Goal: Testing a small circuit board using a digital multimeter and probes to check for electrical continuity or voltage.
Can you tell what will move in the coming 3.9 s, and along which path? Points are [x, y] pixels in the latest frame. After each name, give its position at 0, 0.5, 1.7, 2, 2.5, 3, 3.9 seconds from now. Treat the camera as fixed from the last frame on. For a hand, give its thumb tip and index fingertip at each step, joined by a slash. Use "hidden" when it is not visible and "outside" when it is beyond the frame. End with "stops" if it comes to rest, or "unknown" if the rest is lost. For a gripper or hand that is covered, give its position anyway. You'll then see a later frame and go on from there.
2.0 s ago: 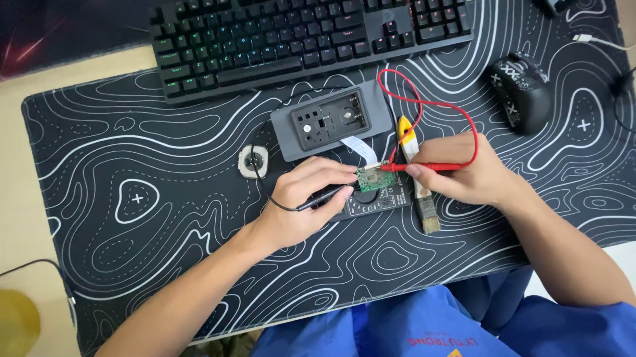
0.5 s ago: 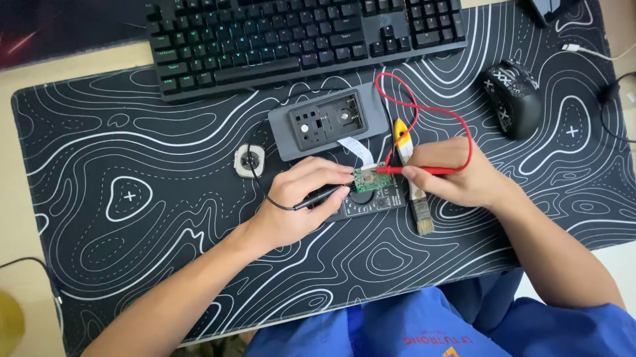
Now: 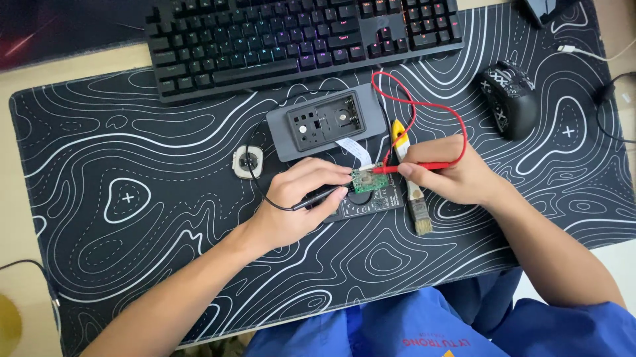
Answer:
right hand: [398, 166]/[414, 183] [395, 167]/[386, 146] [394, 167]/[375, 164] [392, 167]/[372, 168] [397, 168]/[382, 163] [397, 166]/[382, 162] [385, 168]/[379, 164]

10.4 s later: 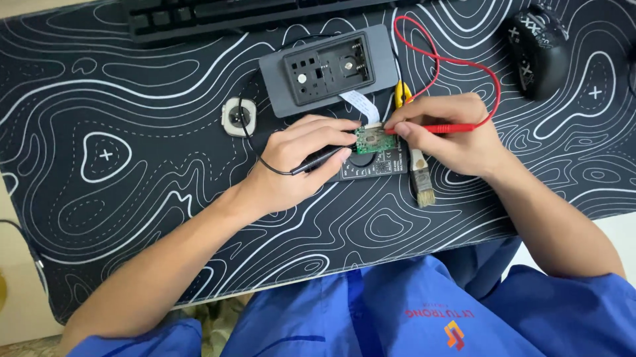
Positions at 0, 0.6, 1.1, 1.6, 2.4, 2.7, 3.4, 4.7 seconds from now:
red multimeter probe: [430, 129] [437, 118] [440, 114] [434, 118] [442, 115] [440, 116] [425, 103] [426, 107]
right hand: [393, 125]/[389, 123] [400, 111]/[394, 121] [406, 105]/[397, 120] [403, 108]/[394, 121] [407, 110]/[400, 119] [403, 121]/[407, 114] [403, 115]/[399, 111] [403, 114]/[400, 113]

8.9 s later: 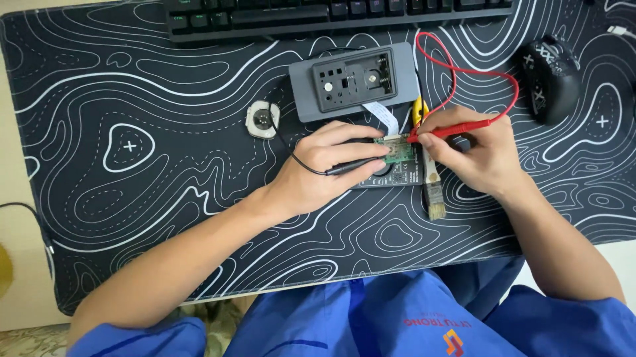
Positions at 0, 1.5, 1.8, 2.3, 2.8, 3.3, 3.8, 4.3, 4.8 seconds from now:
red multimeter probe: [449, 131] [451, 138] [450, 138] [449, 140] [451, 140] [450, 138] [450, 139] [429, 140] [443, 134]
right hand: [416, 132]/[416, 125] [422, 146]/[414, 132] [421, 144]/[415, 132] [421, 146]/[415, 134] [423, 145]/[414, 132] [422, 144]/[413, 128] [423, 145]/[414, 132] [421, 148]/[416, 142] [442, 133]/[426, 128]

